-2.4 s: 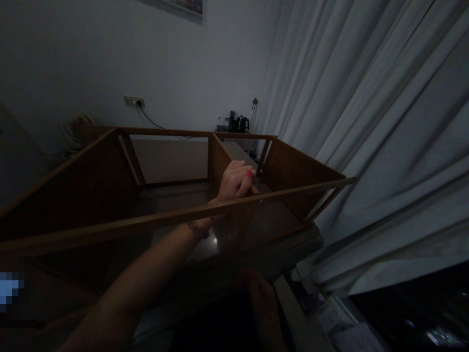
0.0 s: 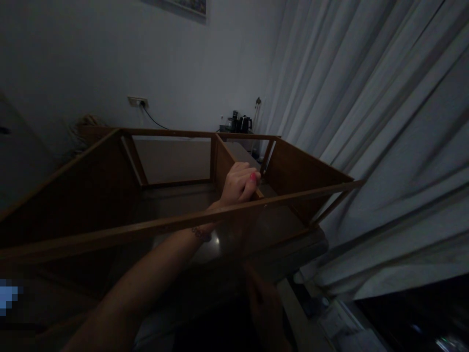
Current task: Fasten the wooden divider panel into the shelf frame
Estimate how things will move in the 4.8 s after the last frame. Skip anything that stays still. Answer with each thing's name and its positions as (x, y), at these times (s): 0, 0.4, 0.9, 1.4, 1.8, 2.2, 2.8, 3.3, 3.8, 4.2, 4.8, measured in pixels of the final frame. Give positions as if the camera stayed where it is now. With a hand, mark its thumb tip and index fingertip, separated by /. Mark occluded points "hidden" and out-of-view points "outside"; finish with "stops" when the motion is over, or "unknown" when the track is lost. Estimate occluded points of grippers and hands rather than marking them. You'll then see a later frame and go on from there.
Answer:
small metal hex key: (245, 266) (246, 273) (241, 274) (243, 277) (245, 273) (250, 272) (246, 277) (244, 268) (248, 273) (245, 274) (242, 276)
right hand: (250, 283)/(244, 266) (250, 278)/(243, 282) (248, 286)/(239, 279) (243, 293)/(239, 287) (247, 284)/(245, 279) (264, 275)/(260, 264) (254, 281)/(252, 278) (251, 280)/(247, 267) (253, 278)/(251, 271) (252, 282)/(247, 282) (249, 290)/(242, 281)

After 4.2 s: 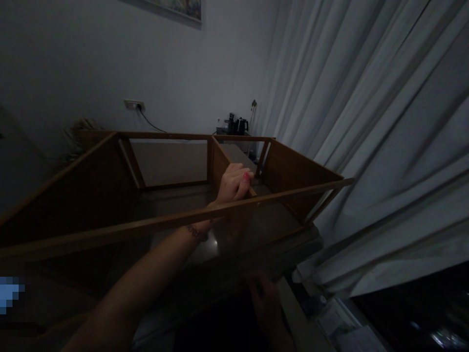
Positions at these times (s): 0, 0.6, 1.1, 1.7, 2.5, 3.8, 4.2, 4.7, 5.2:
right hand: (249, 279)/(244, 279) (246, 287)/(239, 278) (248, 279)/(242, 277) (243, 286)/(236, 287) (251, 277)/(244, 285) (246, 278)/(238, 285) (255, 270)/(245, 280) (249, 272)/(240, 274) (250, 284)/(240, 273)

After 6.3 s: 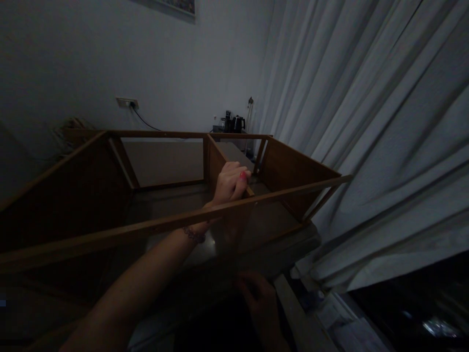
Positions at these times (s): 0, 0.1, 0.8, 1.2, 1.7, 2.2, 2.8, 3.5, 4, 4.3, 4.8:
right hand: (240, 284)/(237, 279) (241, 285)/(239, 281) (247, 275)/(239, 294) (247, 281)/(242, 277) (245, 289)/(236, 279) (253, 272)/(251, 260) (242, 279)/(243, 281) (246, 275)/(251, 262) (241, 282)/(240, 277) (240, 287)/(237, 278) (252, 272)/(254, 262)

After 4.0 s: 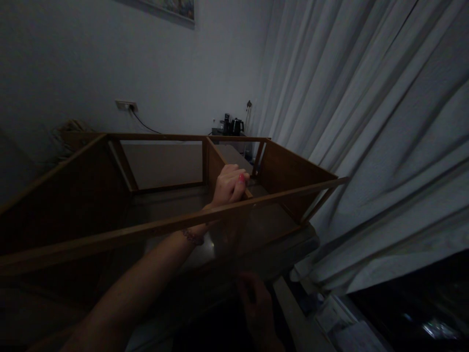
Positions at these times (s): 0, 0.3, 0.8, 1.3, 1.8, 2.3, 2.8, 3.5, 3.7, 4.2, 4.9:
right hand: (240, 284)/(239, 279) (240, 290)/(236, 281) (251, 274)/(253, 264) (248, 277)/(248, 266) (241, 286)/(237, 280) (254, 273)/(254, 262) (245, 285)/(243, 273) (244, 284)/(241, 275) (241, 288)/(241, 281) (252, 273)/(242, 288) (245, 281)/(241, 288)

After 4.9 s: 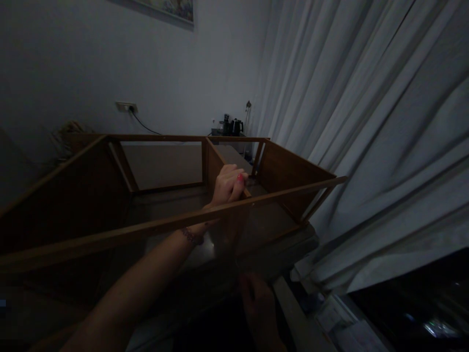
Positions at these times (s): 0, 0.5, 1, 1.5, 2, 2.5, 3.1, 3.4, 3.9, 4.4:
right hand: (245, 280)/(240, 287) (246, 272)/(238, 285) (246, 272)/(238, 285) (243, 274)/(243, 286) (239, 277)/(239, 283) (242, 277)/(241, 282) (241, 276)/(240, 282) (245, 271)/(243, 278) (243, 274)/(239, 279) (245, 272)/(241, 300)

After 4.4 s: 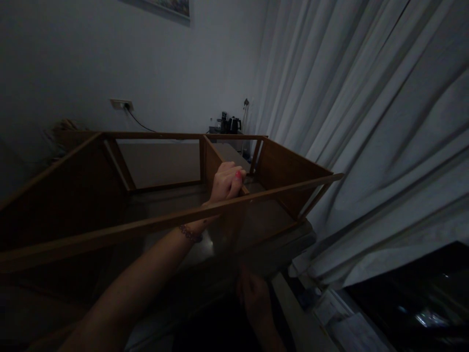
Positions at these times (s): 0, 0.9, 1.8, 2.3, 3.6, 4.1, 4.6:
right hand: (244, 269)/(241, 296) (243, 273)/(237, 279) (232, 274)/(236, 289) (240, 278)/(238, 277) (240, 275)/(238, 278) (243, 272)/(248, 260) (253, 270)/(246, 269)

